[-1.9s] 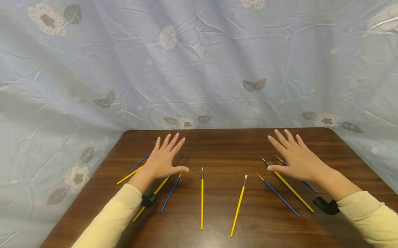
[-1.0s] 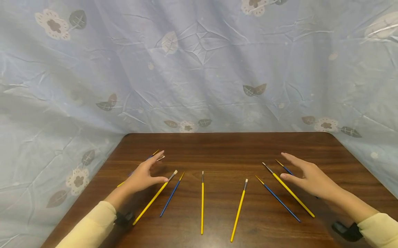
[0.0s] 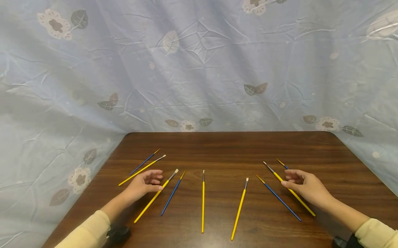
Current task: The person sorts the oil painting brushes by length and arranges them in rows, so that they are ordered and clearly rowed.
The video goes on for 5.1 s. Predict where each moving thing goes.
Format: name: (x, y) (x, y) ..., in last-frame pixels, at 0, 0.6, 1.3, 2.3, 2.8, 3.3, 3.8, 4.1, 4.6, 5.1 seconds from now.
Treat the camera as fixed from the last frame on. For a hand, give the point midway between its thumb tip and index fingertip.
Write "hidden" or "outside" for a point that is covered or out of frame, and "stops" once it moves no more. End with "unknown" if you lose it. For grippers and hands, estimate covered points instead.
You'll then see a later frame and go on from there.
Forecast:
yellow paintbrush: (157, 196) (157, 196) (156, 196) (157, 189) (156, 189) (157, 189) (156, 188) (156, 187) (157, 183) (164, 176)
yellow paintbrush: (289, 189) (289, 189) (289, 189) (289, 188) (290, 188) (290, 187) (290, 188) (290, 188) (289, 185) (283, 175)
left hand: (162, 179) (165, 182) (166, 184) (166, 183) (165, 182) (165, 181) (165, 181) (165, 179) (164, 174) (169, 165)
right hand: (282, 177) (281, 181) (280, 183) (280, 183) (281, 182) (282, 183) (281, 184) (282, 184) (282, 180) (276, 170)

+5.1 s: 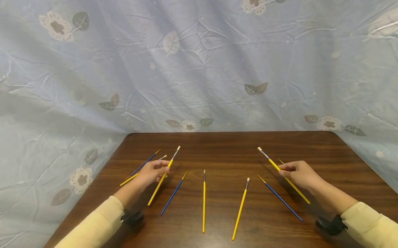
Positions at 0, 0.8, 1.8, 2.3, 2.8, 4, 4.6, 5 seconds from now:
yellow paintbrush: (164, 176) (187, 166) (214, 155) (219, 150) stops
yellow paintbrush: (284, 175) (261, 165) (241, 154) (233, 151) stops
left hand: (169, 165) (190, 158) (216, 148) (220, 144) (220, 143) (220, 144) stops
right hand: (277, 170) (256, 160) (237, 149) (231, 146) stops

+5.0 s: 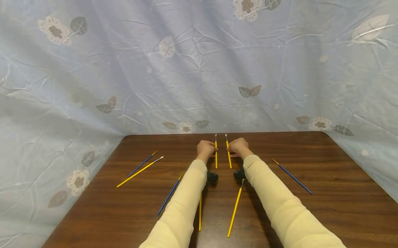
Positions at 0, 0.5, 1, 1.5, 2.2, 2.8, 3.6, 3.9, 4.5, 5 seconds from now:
left hand: (216, 147) (217, 147) (217, 148) (217, 146) (216, 141) (215, 148) (205, 162) (202, 169) (199, 179) (201, 182)
right hand: (227, 147) (227, 147) (227, 147) (227, 146) (231, 140) (232, 146) (236, 163) (237, 173) (240, 184) (238, 189)

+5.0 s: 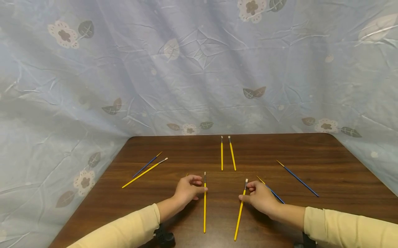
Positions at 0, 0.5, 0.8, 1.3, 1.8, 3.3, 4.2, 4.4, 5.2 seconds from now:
yellow paintbrush: (205, 202) (205, 202) (201, 201) (199, 200) (198, 198) (204, 184) (208, 166) (209, 162) (211, 153)
yellow paintbrush: (241, 209) (243, 210) (246, 209) (248, 208) (252, 205) (251, 184) (247, 159) (246, 157) (243, 152)
left hand: (205, 184) (207, 186) (206, 186) (205, 188) (203, 187) (207, 171) (208, 155) (209, 152) (211, 145)
right hand: (242, 191) (237, 194) (237, 195) (239, 195) (242, 195) (245, 173) (243, 149) (243, 147) (240, 144)

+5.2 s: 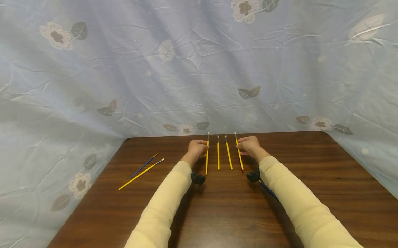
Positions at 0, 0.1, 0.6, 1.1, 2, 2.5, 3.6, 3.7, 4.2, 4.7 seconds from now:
left hand: (208, 145) (208, 145) (209, 145) (208, 146) (208, 147) (208, 148) (208, 145) (208, 145) (205, 140) (195, 141)

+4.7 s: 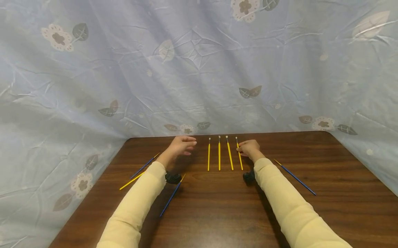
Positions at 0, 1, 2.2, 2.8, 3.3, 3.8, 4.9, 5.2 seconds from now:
yellow paintbrush: (142, 174) (142, 174) (143, 173) (143, 173) (145, 172) (152, 166) (191, 153) (196, 151)
left hand: (195, 141) (151, 162) (145, 170) (146, 171) (147, 169) (154, 162) (193, 148) (198, 147)

